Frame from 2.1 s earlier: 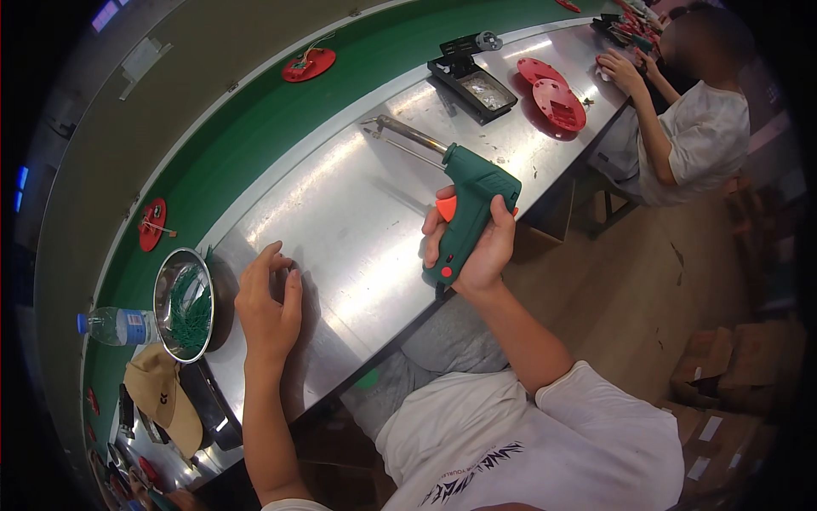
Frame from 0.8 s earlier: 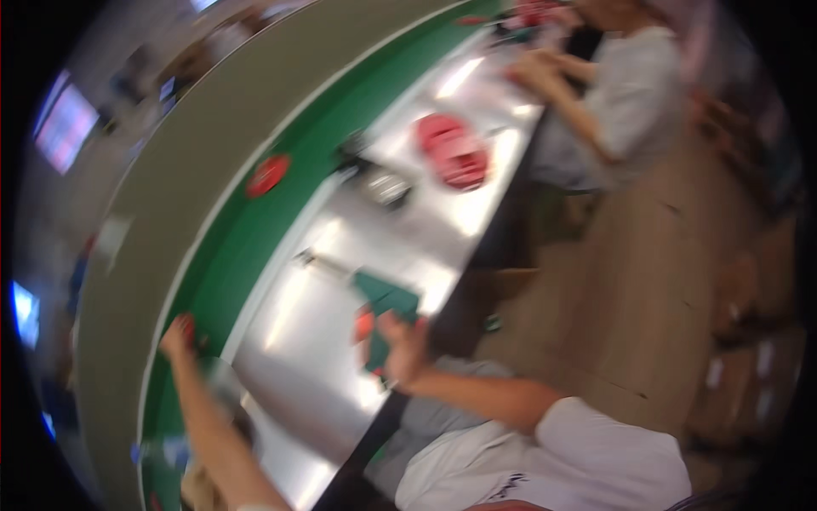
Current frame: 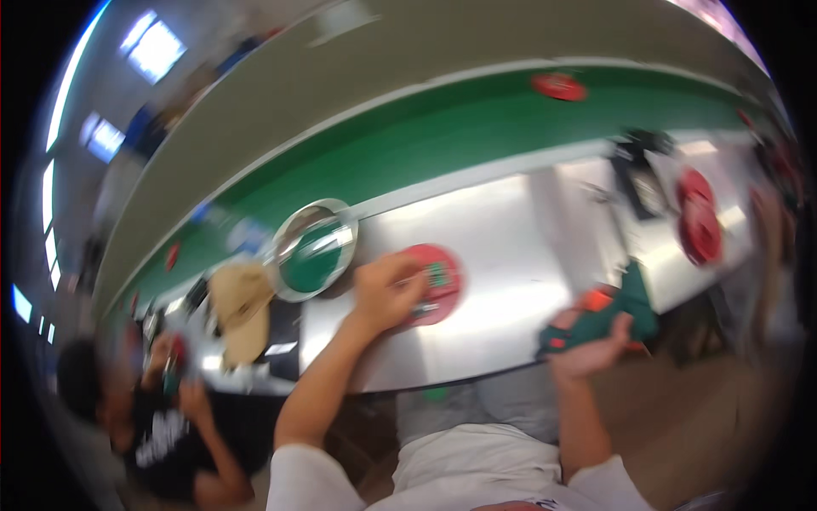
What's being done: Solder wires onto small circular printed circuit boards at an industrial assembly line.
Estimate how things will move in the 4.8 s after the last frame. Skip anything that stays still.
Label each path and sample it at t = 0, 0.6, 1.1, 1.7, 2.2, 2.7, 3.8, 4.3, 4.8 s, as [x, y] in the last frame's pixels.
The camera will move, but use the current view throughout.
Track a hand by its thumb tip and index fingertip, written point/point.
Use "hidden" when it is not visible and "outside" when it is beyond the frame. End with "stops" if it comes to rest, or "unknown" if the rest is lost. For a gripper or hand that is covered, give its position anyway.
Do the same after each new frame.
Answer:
green soldering gun: [625, 307] [634, 294] [629, 298] [626, 297] [560, 346] [555, 356] [561, 352] [561, 339] [602, 276]
red disc with circuit board: [424, 285] [450, 285] stops
short green wire: hidden hidden hidden [323, 224] [437, 292] stops
left hand: [423, 274]/[420, 265] [438, 288]/[434, 284] [344, 255]/[342, 246] [325, 227]/[323, 223] [431, 300]/[431, 292] stops
right hand: [627, 318]/[604, 292] [639, 304]/[611, 280] [624, 307]/[606, 280] [620, 309]/[600, 282] [544, 365]/[539, 332] [530, 378]/[533, 360] [536, 373]/[537, 339] [541, 364]/[541, 335] [597, 289]/[576, 280]

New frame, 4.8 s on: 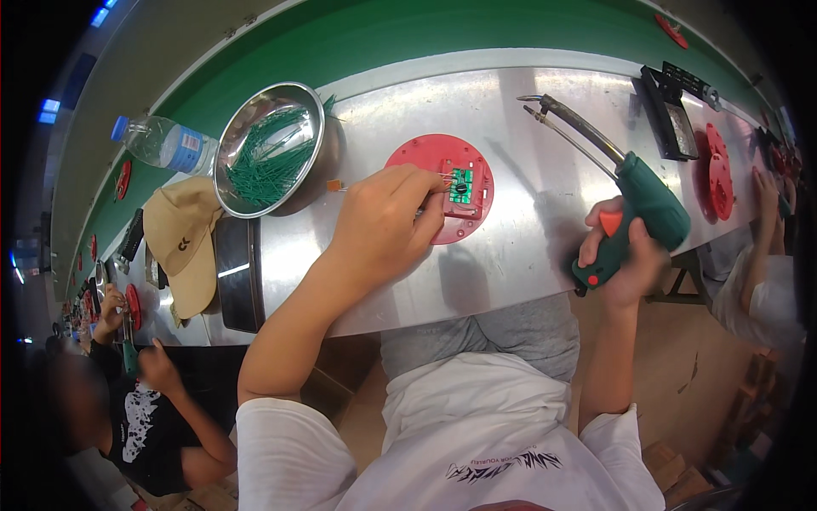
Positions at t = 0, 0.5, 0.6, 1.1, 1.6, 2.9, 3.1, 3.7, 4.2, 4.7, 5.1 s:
green soldering gun: [645, 204] [667, 208] [668, 208] [667, 208] [665, 204] stops
left hand: [434, 200]/[436, 192] [444, 201]/[443, 175] [439, 199]/[441, 165] [459, 226]/[468, 181] [459, 225]/[468, 175] [473, 262]/[493, 202] [483, 261]/[496, 197] [462, 243]/[486, 180] [453, 242]/[474, 221] [464, 250]/[488, 221] [460, 254]/[484, 225]
right hand: [642, 219]/[610, 201] [669, 221]/[634, 200] [670, 219]/[634, 200] [668, 219]/[632, 201] [666, 217]/[632, 201] [665, 212]/[627, 201] stops

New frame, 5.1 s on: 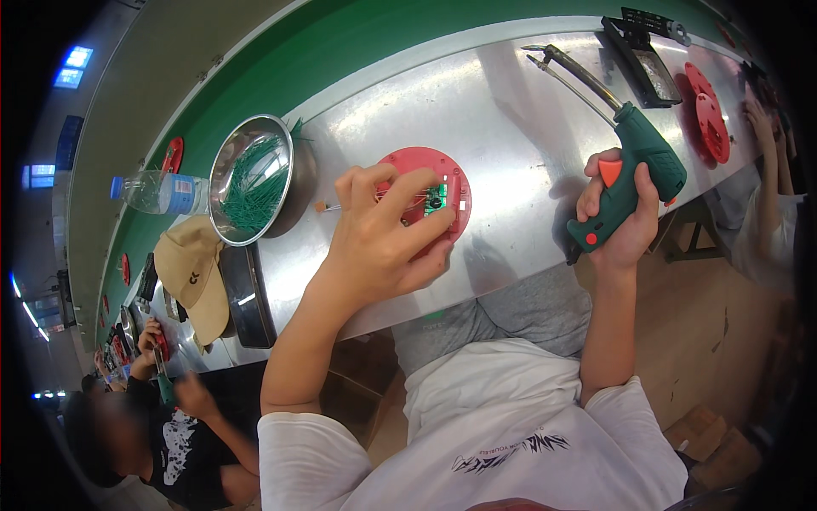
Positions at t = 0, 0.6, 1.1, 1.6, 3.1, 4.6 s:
green soldering gun: [643, 153] [643, 154] [643, 155] [643, 156] [648, 160] [667, 181]
red disc with circuit board: [419, 199] [421, 199] [420, 201] [420, 203] [409, 177] outside
left hand: [438, 245]/[452, 213] [441, 242]/[446, 209] [432, 254]/[441, 233] [416, 219]/[416, 196] [376, 178]/[381, 182] [376, 178]/[355, 144]
right hand: [647, 163]/[602, 160] [647, 164]/[604, 160] [646, 166]/[603, 159] [646, 168]/[603, 159] [650, 173]/[609, 161] [667, 183]/[635, 161]

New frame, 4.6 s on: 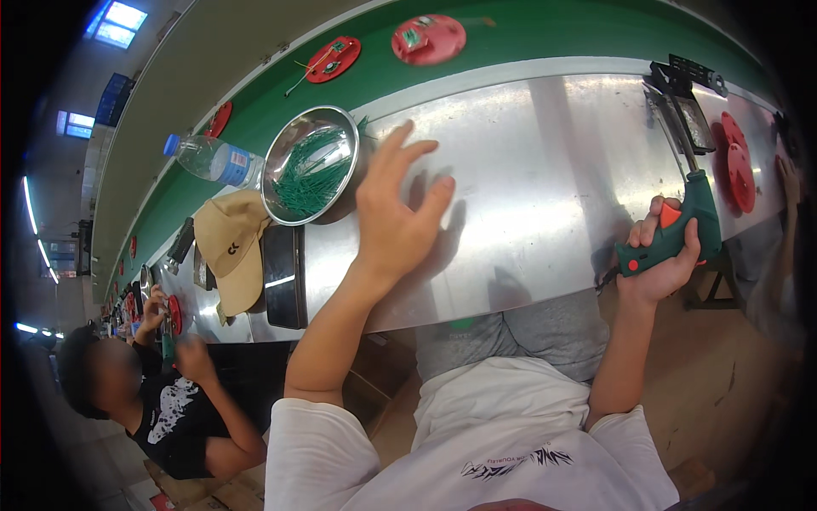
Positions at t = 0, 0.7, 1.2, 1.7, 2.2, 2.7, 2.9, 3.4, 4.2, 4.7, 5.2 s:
green soldering gun: [694, 220] [686, 213] [682, 211] [688, 206] [687, 207] [684, 202] [678, 197] [677, 198] [642, 217] [606, 250] [607, 247]
red disc with circuit board: [332, 59] [364, 43] [392, 60] [456, 208] stops
short green wire: hidden hidden hidden hidden hidden hidden hidden [336, 149] [401, 183] [460, 205] [462, 207]
left hand: [440, 181]/[425, 147] [364, 50]/[349, 30] [397, 44]/[378, 35] [465, 152]/[450, 152] [335, 153]/[336, 154] [338, 145]/[339, 139] [324, 138]/[328, 131] [335, 152]/[334, 147] [392, 190]/[392, 185] [456, 217]/[454, 210] [455, 217]/[453, 213]
right hand: [694, 222]/[668, 200] [680, 215]/[652, 201] [679, 216]/[652, 200] [684, 211]/[658, 196] [683, 210]/[658, 194] [681, 208]/[654, 192] [678, 207]/[649, 193] [675, 207]/[644, 192] [627, 237]/[616, 197] [590, 278]/[582, 248] [592, 279]/[580, 249]

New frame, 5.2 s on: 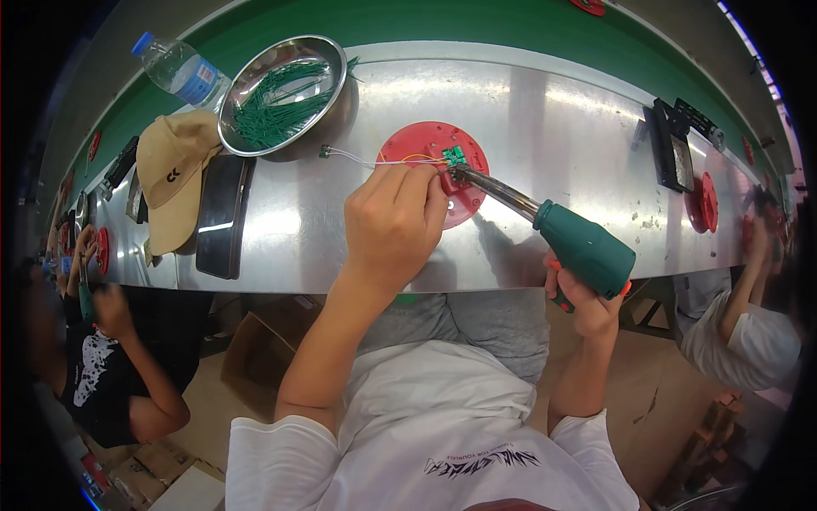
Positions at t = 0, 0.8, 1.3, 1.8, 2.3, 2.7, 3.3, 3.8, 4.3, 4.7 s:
green soldering gun: [583, 248] [602, 247] [587, 256] [591, 243] [652, 217] [656, 216] [669, 236] [666, 225] [654, 230] [651, 221]
red disc with circuit board: [431, 175] [431, 175] [431, 175] [431, 175] [431, 175] [467, 171] [654, 35] stops
red disc with circuit board: outside outside outside outside outside outside outside outside [530, 3] [532, 155]
left hand: [432, 180]/[433, 175] [436, 181]/[436, 175] [437, 186]/[441, 174] [438, 188]/[443, 171] [437, 189]/[444, 172] [434, 183]/[430, 152] [526, 16]/outside outside outside [477, 116]/[501, 127]
right hand: [562, 276]/[555, 243] [580, 271]/[570, 232] [564, 282]/[559, 242] [573, 270]/[564, 227] [646, 227]/[627, 198] [651, 223]/[626, 207] [663, 237]/[644, 215] [661, 224]/[641, 206] [653, 227]/[636, 213] [650, 219]/[633, 203]

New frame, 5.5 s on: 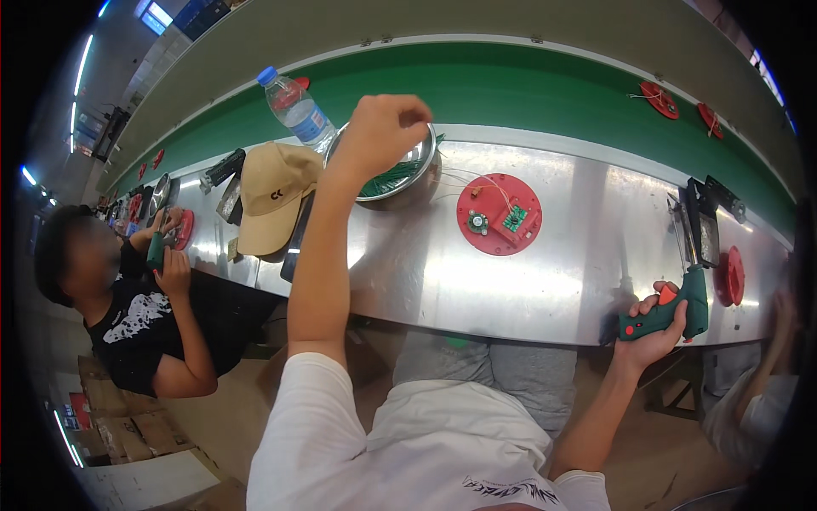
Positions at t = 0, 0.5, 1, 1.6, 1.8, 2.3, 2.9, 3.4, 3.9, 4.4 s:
green soldering gun: [687, 304] [687, 300] [626, 306] [599, 296] [600, 292] [602, 290] [604, 293] [602, 290] [617, 292] [634, 284]
short green wire: hidden [413, 136] [506, 213] stops
left hand: [422, 134]/[431, 130] [410, 139]/[410, 133] [498, 212]/[500, 207] stops
right hand: [686, 304]/[669, 284] [685, 302]/[669, 282] [607, 316]/[613, 277] [576, 314]/[578, 286] [578, 312]/[578, 284] [583, 309]/[579, 289] [581, 313]/[582, 284] [581, 310]/[581, 284] [596, 308]/[597, 276] [622, 295]/[606, 277]

